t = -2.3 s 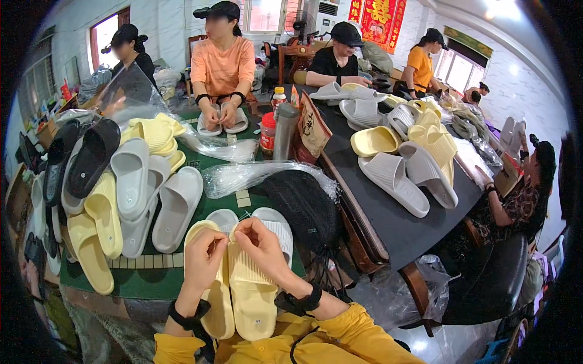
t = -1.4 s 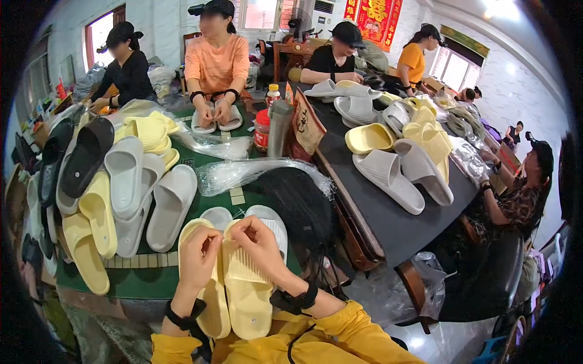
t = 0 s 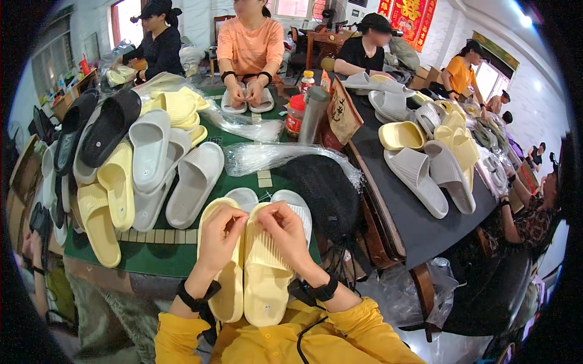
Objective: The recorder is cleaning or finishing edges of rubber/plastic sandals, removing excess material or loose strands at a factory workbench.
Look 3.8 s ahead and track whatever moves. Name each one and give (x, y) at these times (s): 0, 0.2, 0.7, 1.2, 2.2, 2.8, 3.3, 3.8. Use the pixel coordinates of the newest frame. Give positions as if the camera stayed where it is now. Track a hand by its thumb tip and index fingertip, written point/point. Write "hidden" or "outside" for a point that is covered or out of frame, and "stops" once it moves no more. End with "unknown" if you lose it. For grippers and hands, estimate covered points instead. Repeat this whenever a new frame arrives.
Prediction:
left hand: (244, 219)/(244, 218) (244, 220)/(242, 218) (233, 215)/(236, 207) (238, 289)/(236, 270) (262, 290)/(255, 268) (262, 291)/(257, 268) (251, 293)/(250, 278) (264, 294)/(266, 279)
right hand: (261, 214)/(259, 215) (256, 218)/(256, 217) (271, 210)/(269, 208) (277, 207)/(274, 208) (281, 207)/(277, 191) (283, 218)/(272, 212) (274, 218)/(271, 210) (275, 217)/(272, 211)

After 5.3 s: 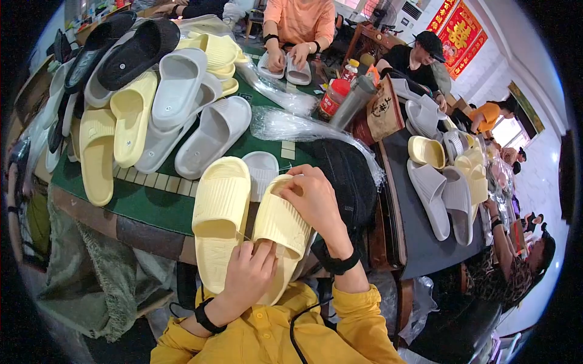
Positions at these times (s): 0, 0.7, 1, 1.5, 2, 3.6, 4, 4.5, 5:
yellow slide sandal: (221, 220) (235, 223) (239, 226) (237, 230) stops
left hand: (272, 261)/(270, 246) (259, 269)/(271, 255) (261, 202)/(272, 182) (266, 173)/(266, 174) (253, 168)/(257, 164) (269, 189)/(269, 186) (268, 187)/(266, 186) (268, 190)/(268, 187) (271, 195)/(270, 189)
right hand: (284, 192)/(290, 189) (318, 172)/(320, 174) (312, 170)/(311, 170) (282, 186)/(284, 176) (283, 187)/(287, 181) (280, 197)/(281, 191) stops

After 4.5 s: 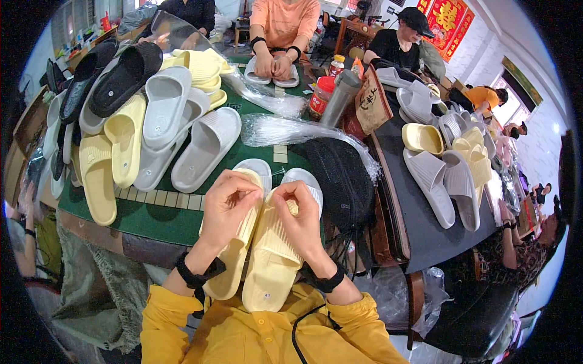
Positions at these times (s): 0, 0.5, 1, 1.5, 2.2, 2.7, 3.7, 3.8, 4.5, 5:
yellow slide sandal: (231, 238) (231, 238) (231, 238) (230, 236) (229, 231) (227, 228) (230, 221) (229, 221) (226, 210) (220, 212)
yellow slide sandal: (273, 251) (273, 251) (274, 251) (273, 251) (273, 244) (271, 238) (272, 217) (272, 219) (271, 236) (265, 240)
left hand: (259, 196)/(258, 192) (263, 200)/(261, 195) (263, 199)/(263, 193) (261, 200)/(262, 194) (258, 202)/(257, 198) (256, 204)/(256, 201) (253, 206)/(254, 202) (251, 206)/(254, 202) (243, 198)/(245, 197) (234, 194)/(234, 198)
right hand: (275, 199)/(278, 195) (272, 200)/(276, 196) (273, 198)/(277, 195) (272, 200)/(276, 197) (276, 203)/(281, 200) (282, 208)/(288, 205) (259, 220)/(265, 212) (267, 217)/(273, 210) (260, 200)/(263, 199) (252, 195)/(255, 194)

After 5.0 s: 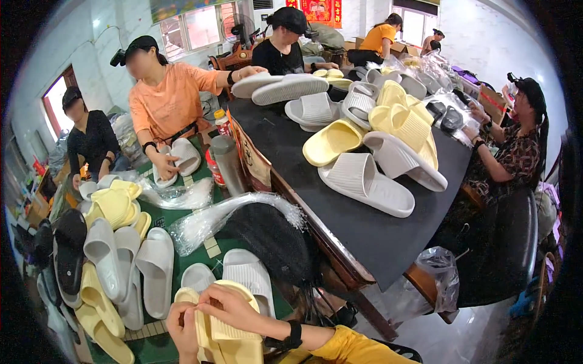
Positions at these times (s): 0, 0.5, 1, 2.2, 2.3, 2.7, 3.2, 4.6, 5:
yellow slide sandal: (191, 326) (190, 328) (187, 326) (196, 321) (196, 322) (197, 323) (202, 330) (213, 341) (212, 343)
yellow slide sandal: (235, 331) (233, 332) (230, 332) (238, 319) (238, 319) (240, 318) (244, 325) (244, 335) (245, 327)
left hand: (190, 309)/(193, 311) (185, 309)/(190, 310) (178, 311)/(184, 314) (196, 317)/(200, 314) (197, 317)/(201, 317) (201, 317)/(206, 319) (203, 312)/(208, 312) (214, 308)/(209, 306) (212, 306)/(207, 303)
right hand: (200, 307)/(204, 302) (198, 306)/(203, 302) (193, 310)/(197, 305) (211, 320)/(209, 313) (212, 321)/(208, 313) (212, 317)/(212, 312) (218, 310)/(215, 304) (222, 302)/(222, 300) (234, 285)/(234, 287)

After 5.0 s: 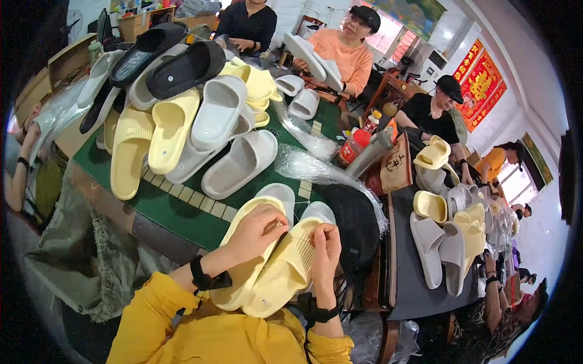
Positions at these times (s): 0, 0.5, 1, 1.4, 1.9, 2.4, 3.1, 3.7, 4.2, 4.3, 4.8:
yellow slide sandal: (244, 255) (249, 252) (246, 247) (248, 245) (235, 238) (123, 175) (69, 192) (69, 163) (70, 165) (77, 165) (71, 175)
yellow slide sandal: (285, 266) (286, 268) (287, 267) (283, 269) (276, 267) (168, 193) (92, 178) (90, 161) (85, 159) (91, 159) (91, 162)
light gray slide sandal: (276, 197) (276, 197) (276, 197) (276, 197) (276, 197) (276, 197) (276, 197) (276, 197) (276, 197) (276, 197) (264, 235)
light gray slide sandal: (318, 216) (318, 216) (318, 216) (318, 216) (318, 216) (318, 216) (318, 216) (318, 216) (318, 216) (318, 216) (305, 250)
left hand: (285, 229)/(282, 223) (249, 259)/(256, 252) (258, 293)/(272, 269) (261, 285)/(275, 266) (257, 277)/(263, 259) (153, 228)/(145, 208) (85, 181)/(76, 174) (80, 152)/(79, 150) (76, 174)/(67, 161) (86, 179)/(76, 163) (249, 243)/(258, 216)
right hand: (317, 230)/(314, 231) (317, 229)/(314, 231) (319, 229)/(316, 230) (304, 240)/(302, 241) (331, 254)/(331, 247) (309, 255)/(306, 253) (306, 256)/(303, 255) (302, 259)/(300, 259) (296, 258)/(294, 256) (297, 258)/(295, 257) (325, 239)/(330, 225)

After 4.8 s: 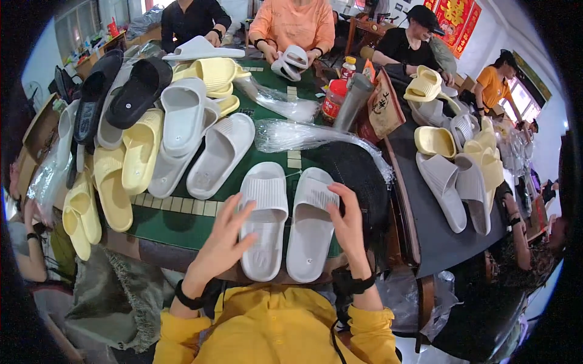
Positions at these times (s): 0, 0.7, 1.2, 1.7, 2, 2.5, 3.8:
light gray slide sandal: (264, 219) (261, 251) stops
light gray slide sandal: (312, 224) (308, 248) stops
left hand: (250, 232)/(250, 203) (265, 264)/(265, 234) (279, 212)/(274, 206) (280, 221)/(279, 209) (277, 214)/(278, 205) (276, 207)/(273, 196) (273, 207)/(272, 204)
right hand: (329, 206)/(331, 190) (309, 244)/(307, 220) (294, 201)/(296, 195) (291, 203)/(288, 198) (286, 203)/(284, 199) (285, 203)/(285, 200) (287, 198)/(288, 194)

